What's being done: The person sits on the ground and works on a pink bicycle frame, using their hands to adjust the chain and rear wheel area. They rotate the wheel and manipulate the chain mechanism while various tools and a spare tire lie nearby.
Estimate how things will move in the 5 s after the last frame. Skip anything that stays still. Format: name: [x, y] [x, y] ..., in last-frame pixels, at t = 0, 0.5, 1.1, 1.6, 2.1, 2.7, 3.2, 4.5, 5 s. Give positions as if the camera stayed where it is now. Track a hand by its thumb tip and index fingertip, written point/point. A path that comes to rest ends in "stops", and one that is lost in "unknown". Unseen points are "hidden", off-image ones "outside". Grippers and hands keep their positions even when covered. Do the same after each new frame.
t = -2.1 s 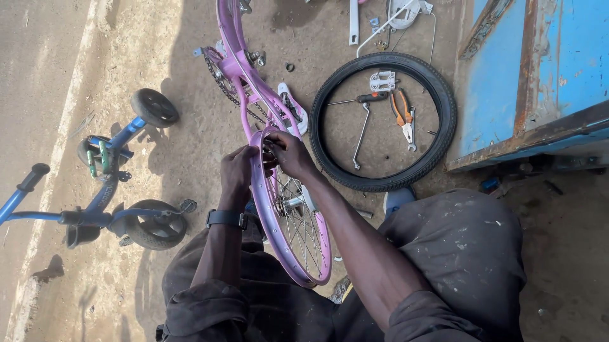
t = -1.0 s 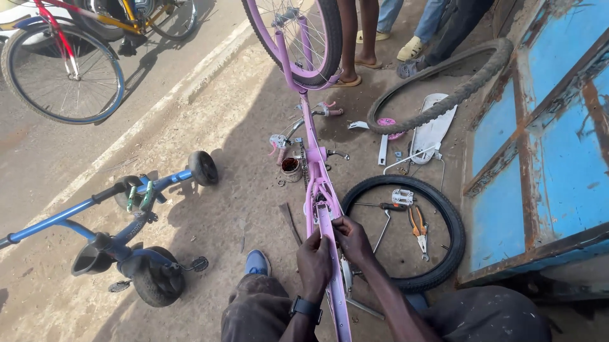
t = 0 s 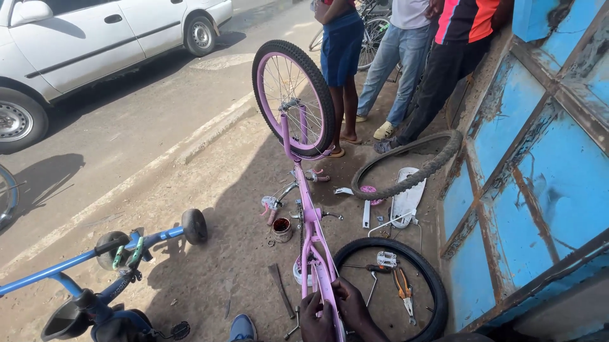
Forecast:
pink tireless bicycle wheel: [327, 306] [335, 337] [343, 327] [353, 322] [345, 327] [343, 327] [343, 328] [341, 327] [344, 322]
left hand: [327, 302]/[323, 289] [325, 292]/[319, 281] [330, 275]/[328, 272] [341, 274]/[339, 278] [329, 279]/[329, 279] [329, 281]/[326, 275] [329, 281]/[326, 275] [327, 284]/[325, 277] [331, 279]/[324, 273]
right hand: [326, 296]/[327, 291] [326, 289]/[323, 279] [321, 277]/[316, 272] [329, 276]/[327, 267] [330, 274]/[330, 269] [341, 273]/[336, 268] [348, 277]/[338, 267] [331, 277]/[327, 274] [325, 281]/[322, 275]

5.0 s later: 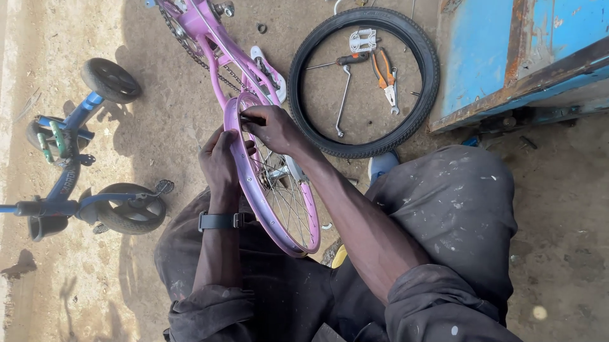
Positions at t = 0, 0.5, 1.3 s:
pink tireless bicycle wheel: [272, 176] [272, 179] [260, 190]
left hand: [235, 132]/[230, 121] [239, 143]/[239, 132] [234, 164]/[235, 144]
right hand: [242, 127]/[235, 120] [241, 133]/[240, 124] [247, 152]/[236, 131]

